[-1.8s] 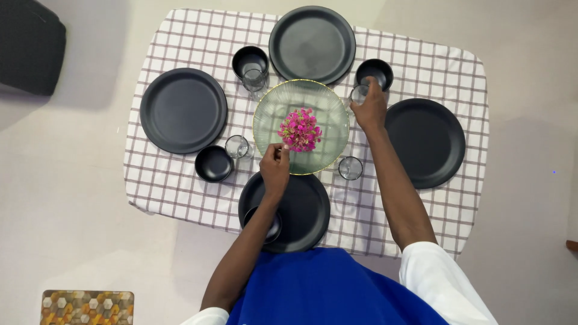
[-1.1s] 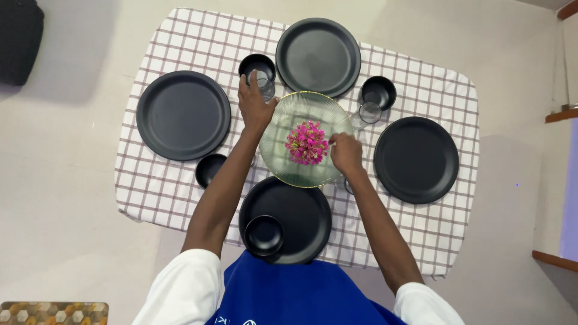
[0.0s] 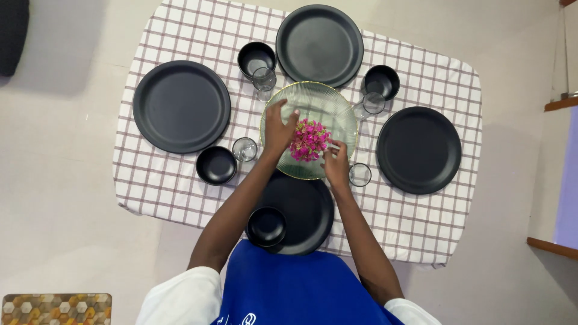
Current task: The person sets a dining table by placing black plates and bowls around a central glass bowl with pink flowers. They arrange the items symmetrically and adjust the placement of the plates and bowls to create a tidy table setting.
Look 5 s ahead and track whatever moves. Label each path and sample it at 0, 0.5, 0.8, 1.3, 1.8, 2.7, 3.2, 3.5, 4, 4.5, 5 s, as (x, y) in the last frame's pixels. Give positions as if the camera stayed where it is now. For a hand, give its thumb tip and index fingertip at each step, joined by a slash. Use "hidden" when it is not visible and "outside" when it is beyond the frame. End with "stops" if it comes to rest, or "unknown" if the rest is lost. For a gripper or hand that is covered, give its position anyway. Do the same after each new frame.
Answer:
small black bowl: (266, 227) (266, 227) (266, 227) (266, 227) (266, 227) (266, 227) (266, 229) (285, 226) (351, 216) (363, 212) (361, 209)
pink flowers in a small white pot: (309, 140) (312, 129) stops
left hand: (296, 113)/(284, 100) (312, 120)/(304, 112) (313, 116)/(303, 109) (311, 118)/(297, 111) (310, 115)/(296, 110) (269, 177)/(273, 176) (243, 215)/(239, 205) (243, 221)/(240, 212) (249, 222)/(246, 213) (250, 220)/(248, 212) (241, 215)/(241, 204)
right hand: (325, 149)/(332, 140) (324, 124)/(328, 118) (323, 122)/(329, 115) (325, 128)/(335, 120) (323, 127)/(335, 120) (318, 189)/(324, 202) (282, 232)/(288, 218) (301, 235)/(306, 223) (364, 229)/(368, 222) (380, 221)/(383, 213) (328, 235)/(330, 234)

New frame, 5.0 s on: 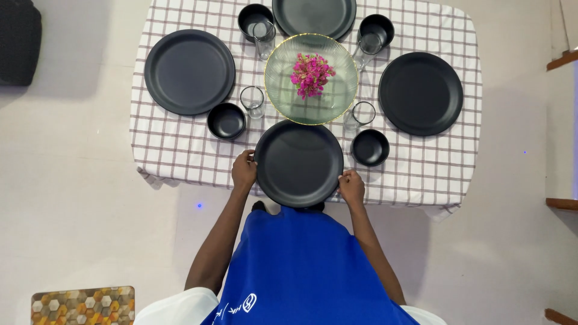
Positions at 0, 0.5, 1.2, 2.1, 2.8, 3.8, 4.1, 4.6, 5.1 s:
left hand: (254, 161)/(253, 151) (227, 150)/(216, 137) (230, 146)/(227, 142) (232, 144)/(227, 141) (259, 165)/(252, 155) (286, 138)/(278, 130) (293, 114)/(284, 107) (294, 110)/(287, 103) (258, 163)/(250, 153)
right hand: (340, 176)/(342, 176) (358, 170)/(368, 162) (363, 165)/(368, 162) (364, 166)/(371, 163) (337, 176)/(341, 173) (330, 139)/(326, 141) (324, 117)/(320, 119) (325, 114)/(321, 115) (332, 175)/(345, 160)

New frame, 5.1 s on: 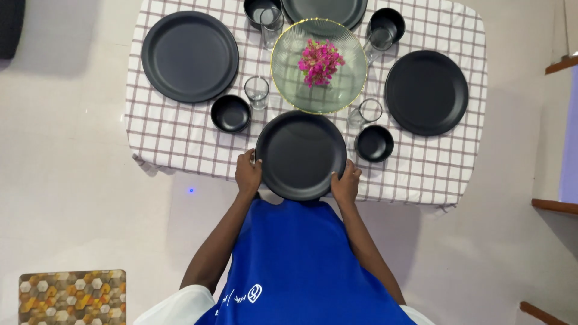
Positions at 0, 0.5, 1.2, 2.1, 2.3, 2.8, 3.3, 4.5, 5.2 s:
left hand: (260, 161)/(252, 150) (261, 164)/(255, 153) (261, 170)/(255, 158) (252, 181)/(249, 174) (246, 184)/(246, 188) (283, 197)/(281, 202) (292, 199)/(296, 202) (476, 171)/(476, 182) (501, 161)/(494, 160)
right hand: (334, 176)/(348, 161) (337, 176)/(348, 162) (336, 180)/(345, 171) (345, 197)/(334, 204) (335, 206)/(330, 214) (374, 216)/(374, 227) (431, 240)/(426, 250) (519, 153)/(515, 162) (531, 121)/(523, 120)

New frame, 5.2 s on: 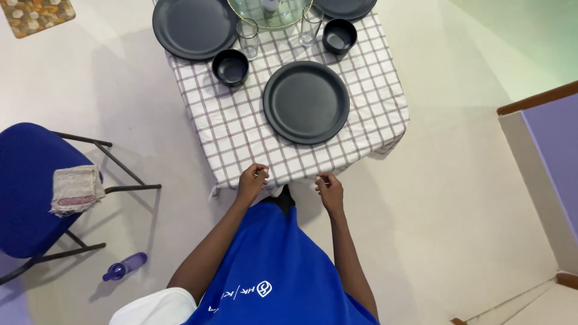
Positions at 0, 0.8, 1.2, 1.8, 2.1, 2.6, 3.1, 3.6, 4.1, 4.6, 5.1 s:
small black bowl: (340, 36) (340, 36) (340, 36) (344, 33) (352, 35) (358, 36) (358, 29) (358, 29) (358, 29) (353, 32) (353, 39)
clear drinking glass: (311, 25) (311, 25) (311, 25) (311, 25) (311, 25) (311, 25) (314, 21) (323, 23) stops
left hand: (266, 170)/(268, 169) (284, 118)/(267, 112) (309, 102)/(299, 95) (351, 69)/(348, 63) (351, 69)/(348, 63) (328, 66)/(324, 60) (271, 24)/(240, 1) (270, 25)/(247, 3) (270, 31)/(247, 10) (278, 76)/(267, 71) (274, 105)/(263, 95)
right hand: (318, 177)/(318, 176) (355, 103)/(359, 97) (358, 83)/(360, 77) (356, 47)/(357, 33) (365, 42)/(366, 38) (367, 47)/(370, 38) (313, 14)/outside (319, 12)/outside (319, 16)/outside (348, 43)/(349, 38) (343, 87)/(347, 78)

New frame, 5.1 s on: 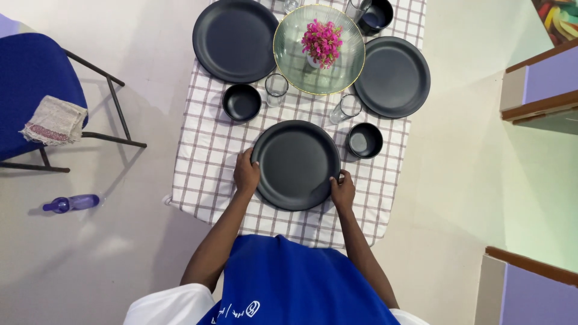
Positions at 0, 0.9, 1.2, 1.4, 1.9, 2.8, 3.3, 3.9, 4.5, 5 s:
black dinner plate: (295, 165) (296, 169) (294, 171) (294, 171) (294, 171) (291, 186) stops
small black bowl: (241, 102) (241, 102) (241, 104) (240, 106) (239, 114) (239, 114) (239, 114) (239, 124) stops
small black bowl: (364, 141) (364, 141) (363, 143) (364, 143) (363, 142) (363, 142) (363, 142) (361, 152) (361, 158) (361, 158)
left hand: (256, 162)/(250, 147) (257, 170)/(250, 155) (240, 132)/(234, 113) (238, 127)/(237, 121) (248, 159)/(238, 148) (250, 186)/(246, 175) (239, 168)/(228, 150) (236, 145)/(237, 140) (234, 149)/(235, 144) (241, 163)/(227, 151)
right hand: (332, 178)/(341, 171) (336, 178)/(344, 173) (353, 170)/(367, 158) (356, 165)/(362, 158) (341, 172)/(350, 168) (327, 199)/(337, 190) (345, 185)/(356, 175) (357, 170)/(359, 167) (356, 176)/(359, 172) (345, 188)/(360, 183)

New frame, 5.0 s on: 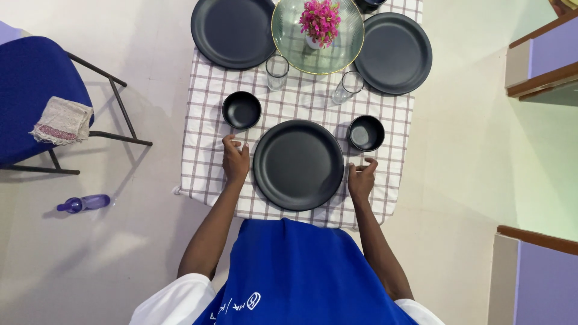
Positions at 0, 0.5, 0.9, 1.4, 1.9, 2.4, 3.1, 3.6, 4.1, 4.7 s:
small black bowl: (241, 109) (240, 108) (242, 106) (242, 106) (242, 106) (242, 106) (242, 101) (244, 95) stops
small black bowl: (366, 133) (367, 129) (367, 128) (367, 128) (367, 128) (367, 128) (366, 126) (365, 128) (365, 128) (368, 120)
left hand: (247, 146)/(233, 134) (244, 130)/(241, 124) (255, 148)/(247, 138) (259, 163)/(256, 155) (258, 167)/(254, 156) (256, 161)/(250, 150) (242, 123)/(239, 114) (247, 118)/(237, 102) (263, 154)/(254, 142) (262, 156)/(257, 149)
right hand: (352, 164)/(367, 158) (362, 147)/(365, 146) (346, 162)/(357, 159) (337, 175)/(344, 174) (335, 178)/(342, 177) (339, 173)/(346, 171) (362, 151)/(367, 140) (360, 152)/(367, 142) (359, 149)/(366, 142) (363, 138)/(369, 136)

